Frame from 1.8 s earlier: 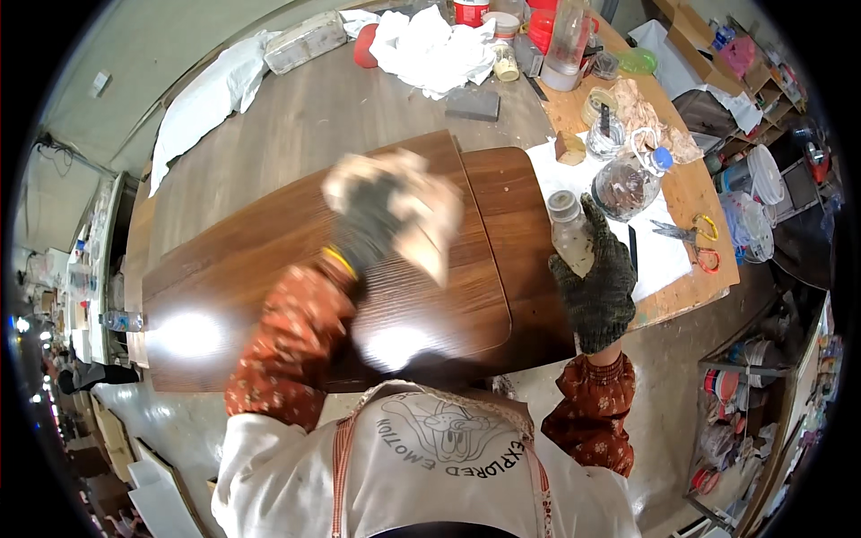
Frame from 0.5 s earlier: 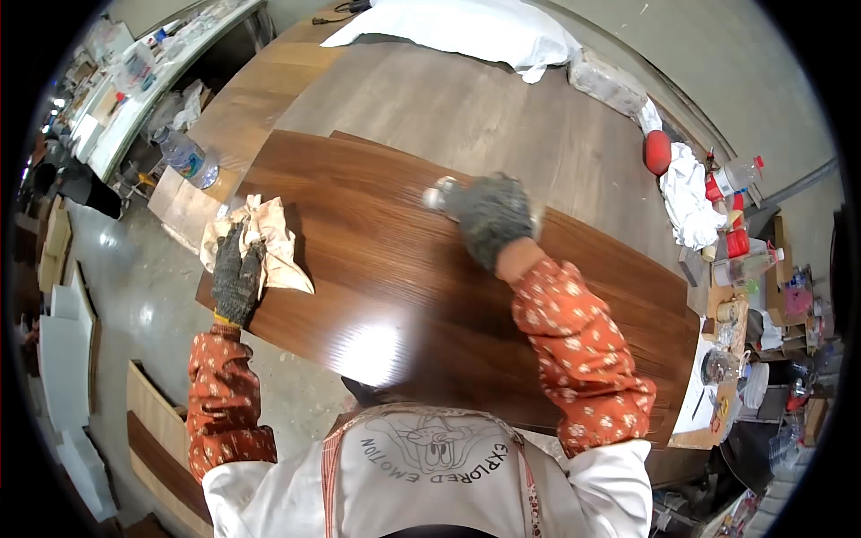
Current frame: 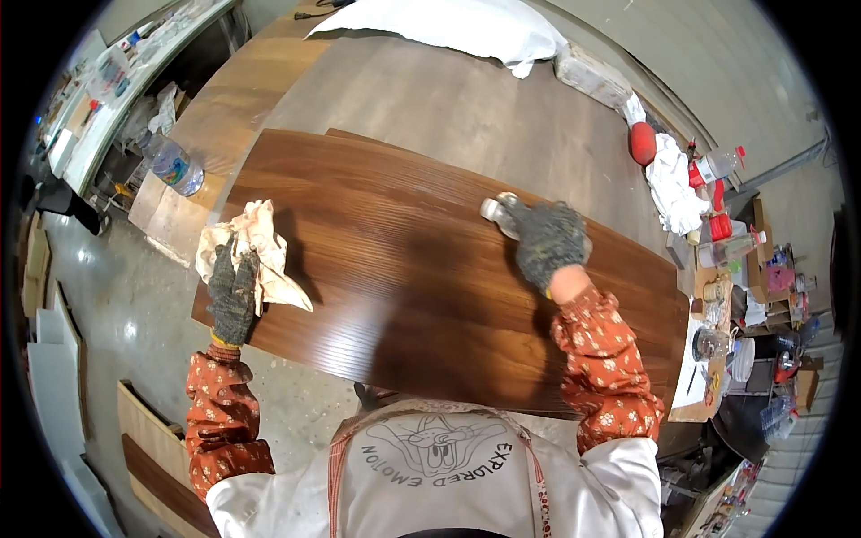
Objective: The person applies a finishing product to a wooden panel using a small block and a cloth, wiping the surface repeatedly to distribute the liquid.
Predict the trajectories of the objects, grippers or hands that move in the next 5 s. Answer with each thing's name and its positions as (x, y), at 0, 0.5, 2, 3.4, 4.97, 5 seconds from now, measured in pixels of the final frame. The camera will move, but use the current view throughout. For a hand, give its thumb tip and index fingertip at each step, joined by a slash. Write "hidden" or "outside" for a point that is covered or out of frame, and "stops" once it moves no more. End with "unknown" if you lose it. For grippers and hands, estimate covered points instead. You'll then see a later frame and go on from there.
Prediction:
beige cloth rag: (256, 256) (276, 230) (356, 252) (361, 341) (253, 414) (248, 403)
small clear bottle of yellowish liquid: (518, 219) (507, 222) (663, 209) (637, 198) (316, 293) (302, 281)
left hand: (251, 279)/(248, 252) (266, 247)/(268, 223) (360, 256)/(362, 239) (377, 354)/(354, 324) (277, 420)/(251, 421) (271, 413)/(242, 415)
right hand: (523, 233)/(511, 207) (515, 229)/(496, 213) (659, 199)/(680, 187) (632, 183)/(661, 178) (334, 297)/(312, 291) (313, 290)/(291, 284)

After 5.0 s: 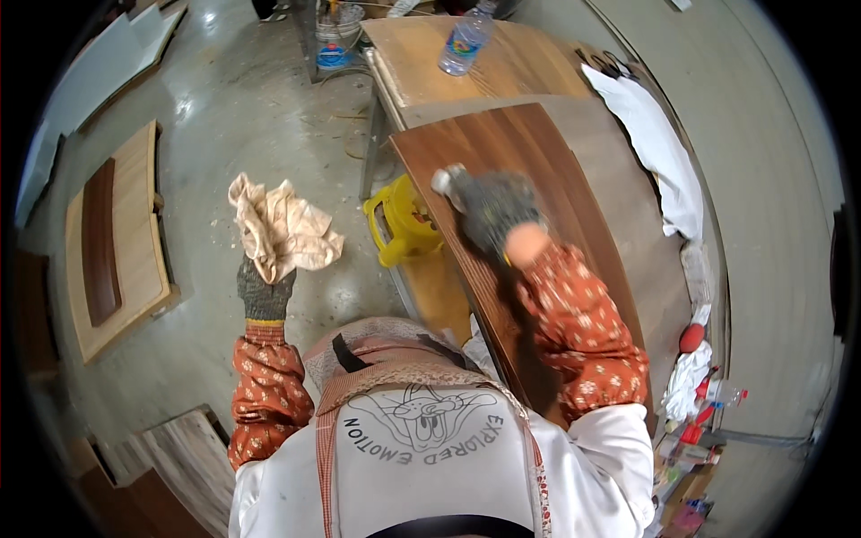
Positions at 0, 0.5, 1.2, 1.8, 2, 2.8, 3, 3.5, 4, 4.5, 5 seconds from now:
beige cloth rag: (282, 229) (476, 223) (436, 147) (426, 108) (529, 176) (585, 247) (551, 197) (540, 195) (554, 200) (572, 228) (572, 228)
small clear bottle of yellowish liquid: (468, 192) (556, 252) (629, 398) (607, 464) (599, 480) (623, 457) (660, 413) (659, 376) stops
small yellow sponge block: hidden hidden hidden (653, 430) (653, 430) (653, 430) (649, 426) (640, 418) (633, 412) (625, 407) (638, 415)
brown wooden panel with rounded corners: (531, 242) (531, 242) (531, 242) (531, 242) (531, 242) (531, 242) (531, 242) (531, 242) (531, 242) (590, 334) (569, 345)
left hand: (291, 256)/(266, 232) (472, 232)/(489, 204) (430, 159)/(452, 150) (426, 110)/(430, 92) (524, 179)/(539, 167) (586, 253)/(590, 237) (548, 203)/(557, 193) (544, 197)/(546, 178) (548, 199)/(571, 194) (603, 301)/(614, 290) (599, 334)/(610, 320)
right hand: (470, 205)/(456, 186) (549, 268)/(549, 248) (615, 393)/(648, 399) (596, 459)/(612, 474) (584, 479)/(600, 498) (598, 452)/(616, 466) (642, 403)/(659, 412) (648, 375)/(660, 381) (625, 412)/(623, 420) (621, 405)/(624, 418) (629, 416)/(632, 413)

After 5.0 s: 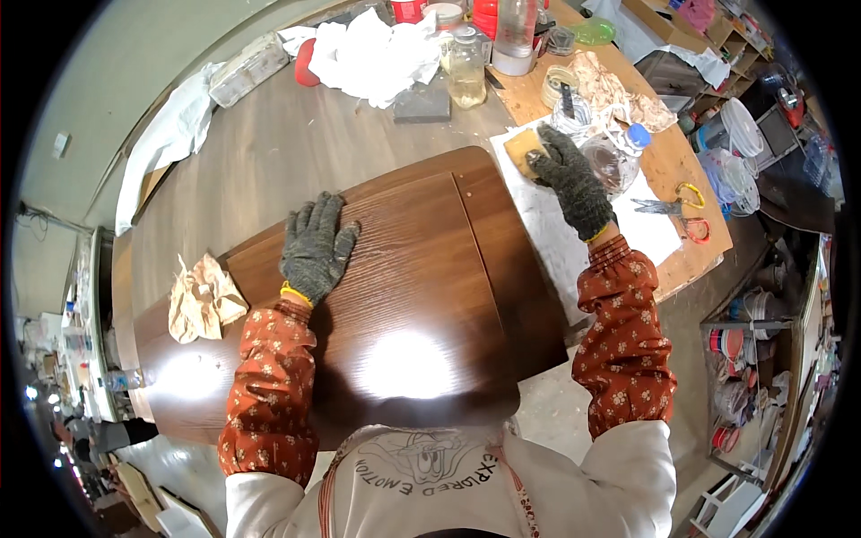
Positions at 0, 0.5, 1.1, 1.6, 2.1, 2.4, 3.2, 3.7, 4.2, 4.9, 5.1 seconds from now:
small yellow sponge block: (526, 151) (502, 183) (545, 413) (491, 204) (568, 372) (556, 415) (481, 433) (428, 456) (221, 448) (209, 464) (186, 455)
brown wooden panel with rounded corners: (343, 316) (344, 331) (331, 335) stops
left hand: (348, 227)/(333, 199) (451, 352)/(440, 310) (436, 431)/(439, 404) (423, 416)/(416, 381) (425, 391)/(424, 349) (432, 387)/(429, 347) (475, 475)/(445, 468) (523, 473)/(503, 479) (499, 486)/(490, 489) (441, 494)/(430, 498) (461, 495)/(457, 499)
right hand: (534, 154)/(537, 133) (490, 186)/(500, 151) (529, 407)/(529, 364) (481, 209)/(475, 169) (550, 373)/(543, 333) (542, 405)/(536, 379) (498, 389)/(457, 390) (442, 403)/(402, 421) (235, 440)/(216, 440) (219, 447)/(204, 451) (191, 446)/(179, 446)

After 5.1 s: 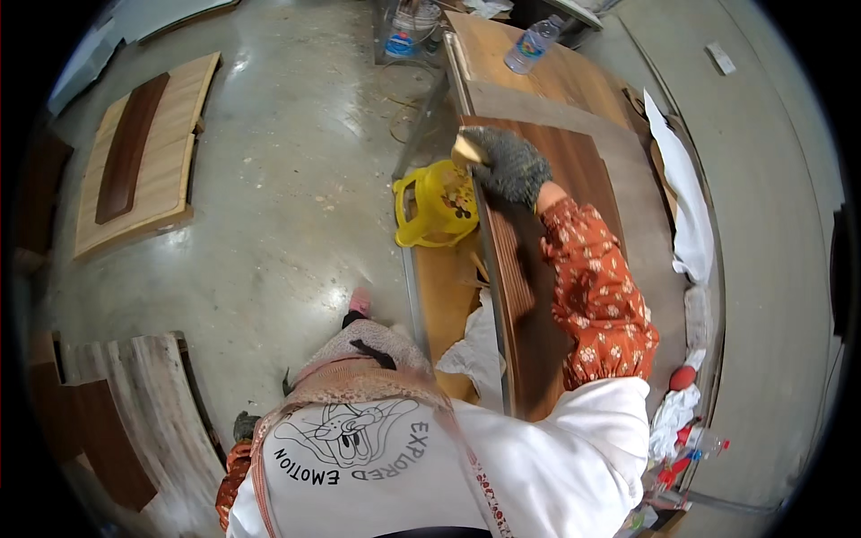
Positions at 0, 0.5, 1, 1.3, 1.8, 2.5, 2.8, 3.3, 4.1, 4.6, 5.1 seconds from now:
beige cloth rag: (627, 330) (627, 330) (627, 330) (627, 330) (627, 330) (627, 330) (627, 330) (633, 343) (585, 382) (543, 445) (511, 139)
small yellow sponge block: (467, 149) (480, 89) (501, 119) (490, 128) (613, 149) (416, 382) (298, 460) (305, 515) (555, 530) (575, 508) (574, 520)
left hand: (261, 412)/(249, 401) (259, 343)/(251, 331) (229, 219)/(230, 210) (266, 156)/(271, 150) (286, 151)/(294, 148) (550, 134)/(584, 139) (615, 283)/(658, 290) (622, 338)/(643, 329) (571, 379)/(595, 375) (528, 453)/(556, 441) (502, 155)/(497, 127)
right hand: (474, 166)/(468, 130) (480, 101)/(480, 77) (490, 131)/(505, 111) (490, 138)/(504, 124) (607, 149)/(616, 154) (413, 377)/(419, 399) (294, 462)/(300, 472) (304, 518)/(307, 520) outside/(561, 530) (573, 519)/(576, 505) (577, 527)/(583, 516)

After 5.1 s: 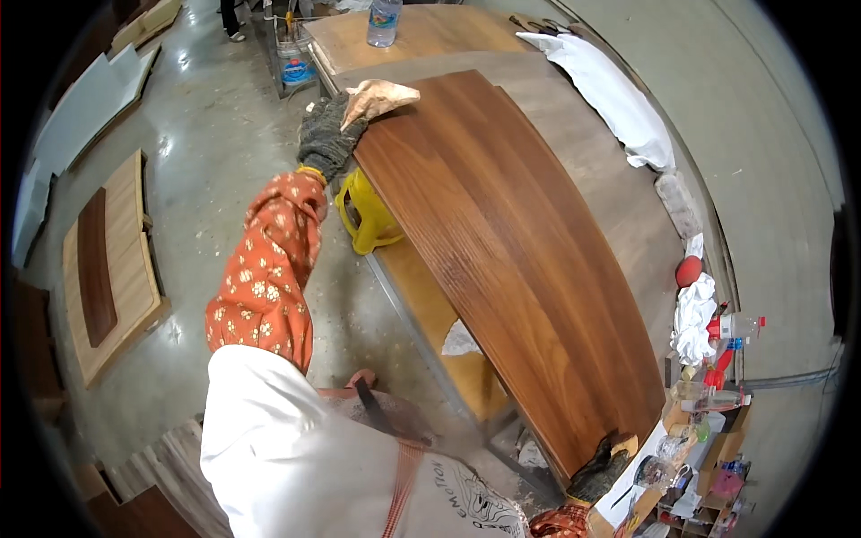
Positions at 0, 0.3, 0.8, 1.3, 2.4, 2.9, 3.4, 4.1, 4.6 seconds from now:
beige cloth rag: (370, 102) (480, 288) (370, 113) (468, 303) (549, 390) (549, 408) (542, 429) (549, 415) (526, 439)
small yellow sponge block: (626, 447) (629, 448) (628, 446) (625, 443) (675, 345) (662, 358) (654, 364) (658, 367) (648, 369)
brown wooden panel with rounded corners: (518, 242) (518, 242) (518, 242) (518, 242) (549, 322) (546, 315) (552, 305) (564, 324) (569, 335)
left hand: (372, 120)/(359, 100) (462, 288)/(470, 265) (368, 140)/(351, 111) (452, 304)/(466, 273) (528, 415)/(533, 395) (523, 425)/(532, 401) (521, 450)/(525, 430) (529, 435)/(533, 413) (508, 465)/(501, 442)
right hand: (631, 452)/(635, 438) (632, 452)/(633, 439) (629, 456)/(632, 439) (625, 456)/(624, 440) (670, 356)/(671, 342) (658, 368)/(660, 352) (658, 372)/(657, 357) (657, 377)/(655, 362) (645, 380)/(644, 365)

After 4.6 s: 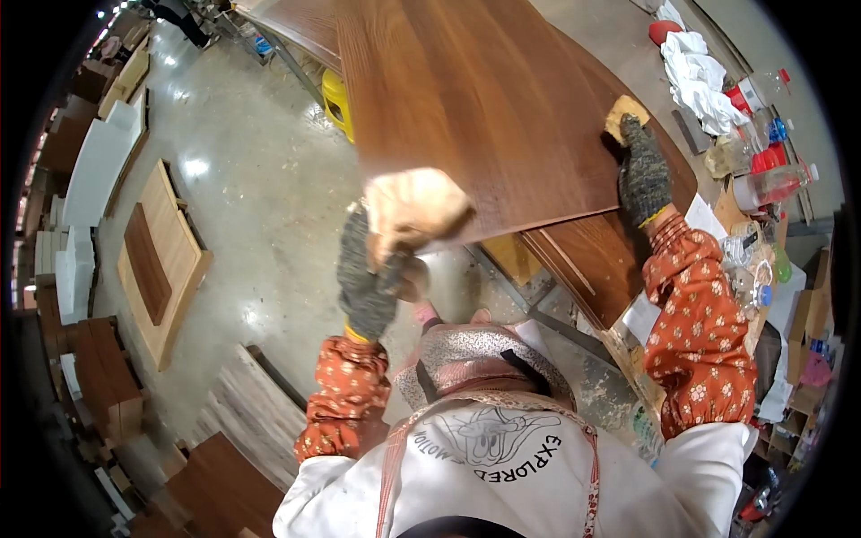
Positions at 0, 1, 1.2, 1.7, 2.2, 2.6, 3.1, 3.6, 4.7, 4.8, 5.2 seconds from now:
beige cloth rag: (410, 210) (497, 194) (449, 194) (464, 205) (373, 165) (352, 167) (335, 160) (301, 134) (348, 8) outside (329, 26)
small yellow sponge block: (626, 117) (551, 123) (558, 83) (479, 69) (485, 63) (498, 57) (495, 54) (503, 50) (564, 66) stops
brown wooden panel with rounded corners: (471, 94) (419, 46) (411, 46) (406, 51) (401, 25) stops
left hand: (395, 252)/(373, 217) (486, 221)/(473, 181) (435, 228)/(414, 186) (441, 233)/(420, 185) (394, 214)/(378, 174) (380, 198)/(358, 166) (381, 197)/(364, 156) (324, 187)/(288, 149) (348, 8)/(342, 3) outside (345, 41)/(355, 21)
right hand: (627, 133)/(618, 115) (559, 136)/(549, 124) (556, 89)/(539, 84) (484, 93)/(475, 68) (497, 75)/(475, 62) (509, 60)/(484, 55) (511, 54)/(486, 44) (517, 54)/(492, 42) (566, 63)/(562, 62) (571, 66)/(567, 64) (577, 63)/(571, 60)

